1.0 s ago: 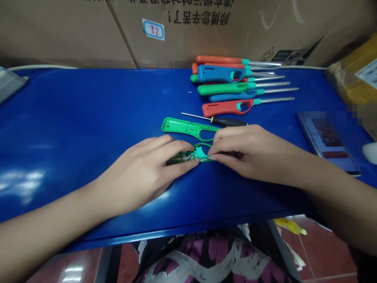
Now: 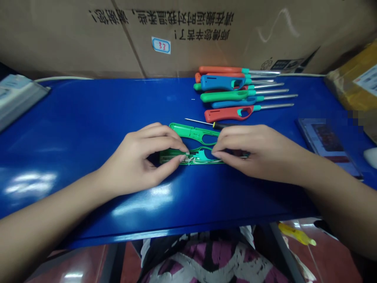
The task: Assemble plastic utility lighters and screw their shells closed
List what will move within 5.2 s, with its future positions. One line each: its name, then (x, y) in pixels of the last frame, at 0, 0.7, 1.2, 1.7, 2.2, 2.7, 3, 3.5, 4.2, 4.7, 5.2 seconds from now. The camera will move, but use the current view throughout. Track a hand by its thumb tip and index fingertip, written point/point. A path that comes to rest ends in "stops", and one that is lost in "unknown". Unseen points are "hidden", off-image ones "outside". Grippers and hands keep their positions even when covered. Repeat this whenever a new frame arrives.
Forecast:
green lighter shell cover: (194, 134) (193, 134) (190, 145) (191, 154) (189, 157) (191, 158) (191, 159) (193, 159) (193, 156) (179, 133) (179, 133)
green lighter body with mechanism and metal nozzle: (193, 158) (190, 163) (190, 163) (190, 163) (187, 167) (189, 167) (189, 168) (191, 169) (190, 168) (190, 163) (191, 162)
left hand: (183, 157)/(188, 154) (174, 140)/(181, 132) (177, 160)/(183, 139) (176, 166)/(181, 153) (174, 167)/(178, 156) (176, 170)/(178, 158) (176, 169)/(178, 159) (180, 171)/(183, 159) (181, 167)/(183, 157) (175, 144)/(175, 129) (185, 170)/(190, 159)
right hand: (218, 154)/(217, 159) (220, 143)/(218, 144) (216, 142)/(215, 138) (210, 161)/(205, 148) (208, 161)/(202, 151) (207, 165)/(204, 152) (207, 166)/(205, 152) (212, 163)/(208, 153) (212, 160)/(205, 149) (210, 177)/(195, 157) (211, 165)/(193, 148)

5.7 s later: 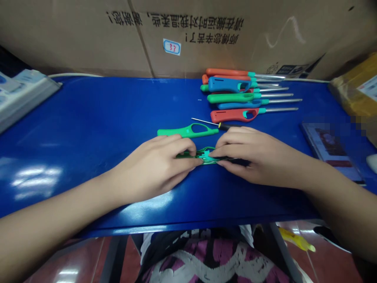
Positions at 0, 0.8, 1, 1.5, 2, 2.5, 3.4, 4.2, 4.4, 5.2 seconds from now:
left hand: (194, 169)/(203, 163) (192, 166)/(205, 162) (194, 166)/(205, 163) (193, 169)/(203, 164) (192, 169)/(203, 163) (192, 168)/(203, 163) (179, 138)/(184, 131) (172, 138)/(175, 128) (172, 136)/(176, 126) (188, 156)/(194, 152)
right hand: (222, 162)/(213, 163) (227, 162)/(227, 167) (227, 159)/(225, 168) (227, 160)/(227, 168) (227, 158)/(227, 168) (234, 161)/(233, 164) (226, 135)/(220, 134) (219, 145)/(209, 138) (211, 174)/(192, 154) (212, 158)/(201, 140)

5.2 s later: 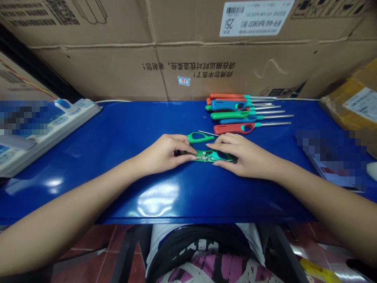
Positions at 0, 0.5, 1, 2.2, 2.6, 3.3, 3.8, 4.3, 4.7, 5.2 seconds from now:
green lighter shell cover: (190, 138) (190, 138) (190, 138) (190, 138) (189, 139) (187, 139) (184, 139) (192, 137) (211, 148) (211, 153)
green lighter body with mechanism and metal nozzle: (203, 156) (204, 156) (205, 157) (207, 155) (207, 155) (210, 155) (210, 155) (210, 155) (210, 155) (211, 158)
left hand: (195, 159)/(200, 156) (197, 159)/(201, 156) (196, 159)/(198, 157) (196, 158)/(199, 152) (188, 148)/(190, 148) (187, 147)/(190, 131) (178, 146)/(177, 138) (183, 141)/(184, 135) (196, 154)/(202, 146) (199, 158)/(205, 152)
right hand: (215, 162)/(206, 148) (215, 163)/(205, 149) (218, 163)/(207, 149) (224, 159)/(217, 158) (224, 159)/(216, 154) (234, 138)/(225, 139) (230, 139)/(225, 140) (230, 137)/(224, 125) (226, 161)/(217, 141) (221, 161)/(215, 150)

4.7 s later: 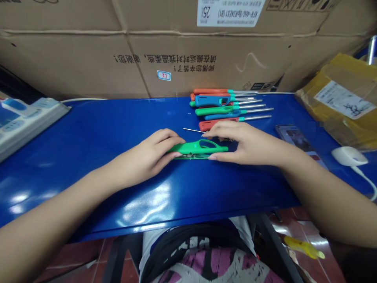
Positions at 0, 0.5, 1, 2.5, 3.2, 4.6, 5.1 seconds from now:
green lighter shell cover: (196, 147) (197, 152) (194, 151) (194, 151) (192, 151) (190, 152) (192, 156)
left hand: (179, 155)/(186, 145) (184, 158)/(190, 151) (182, 158)/(186, 151) (182, 157)/(185, 150) (182, 157)/(184, 151) (180, 158)/(183, 152) (181, 162)/(185, 155)
right hand: (211, 159)/(202, 139) (207, 159)/(201, 148) (205, 157)/(199, 148) (204, 156)/(199, 148) (203, 156)/(197, 147) (203, 155)/(197, 145) (203, 159)/(196, 149)

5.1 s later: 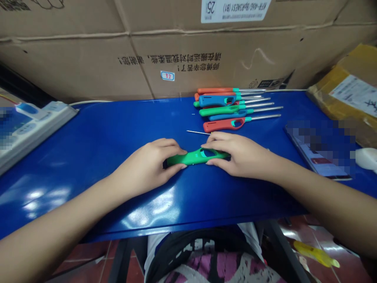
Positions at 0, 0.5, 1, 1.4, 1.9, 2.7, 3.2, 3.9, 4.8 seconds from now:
green lighter shell cover: (196, 157) (198, 157) (197, 157) (194, 156) (193, 156) (189, 146) (191, 154) (193, 155) (179, 129)
green lighter body with mechanism and metal nozzle: (196, 162) (197, 163) (196, 163) (194, 161) (193, 159) (190, 151) (191, 151) (193, 153) (180, 134)
left hand: (186, 164)/(189, 157) (186, 165)/(189, 157) (186, 165)/(188, 158) (182, 166)/(186, 156) (187, 165)/(188, 160) (187, 150)/(190, 150) (187, 161)/(194, 147) (194, 163)/(199, 152) (155, 114)/(158, 122)
right hand: (208, 161)/(201, 151) (208, 163)/(204, 153) (207, 165)/(204, 153) (210, 162)/(201, 153) (212, 159)/(209, 158) (209, 153)/(204, 143) (210, 158)/(198, 146) (206, 159)/(197, 153) (214, 147)/(209, 133)

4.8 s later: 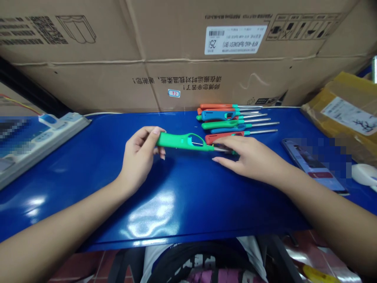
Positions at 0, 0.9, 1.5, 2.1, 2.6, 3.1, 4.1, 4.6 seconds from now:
green lighter shell cover: (184, 141) (185, 148) (186, 154) (194, 156) (197, 162) (197, 165) (201, 161) (203, 163)
green lighter body with mechanism and metal nozzle: (184, 146) (185, 154) (186, 159) (194, 160) (197, 166) (197, 169) (201, 164) (203, 167)
left hand: (164, 129)/(165, 135) (184, 147)/(176, 144) (186, 153)/(176, 152) (192, 164)/(196, 151) (196, 171)/(196, 157) (198, 174)/(200, 167) (192, 169)/(195, 160) (192, 169)/(193, 164)
right hand: (215, 159)/(211, 145) (217, 157)/(213, 156) (217, 161)/(213, 161) (210, 164)/(209, 161) (209, 163)/(208, 165) (207, 170)/(210, 169) (209, 166)/(209, 162) (215, 153)/(215, 149)

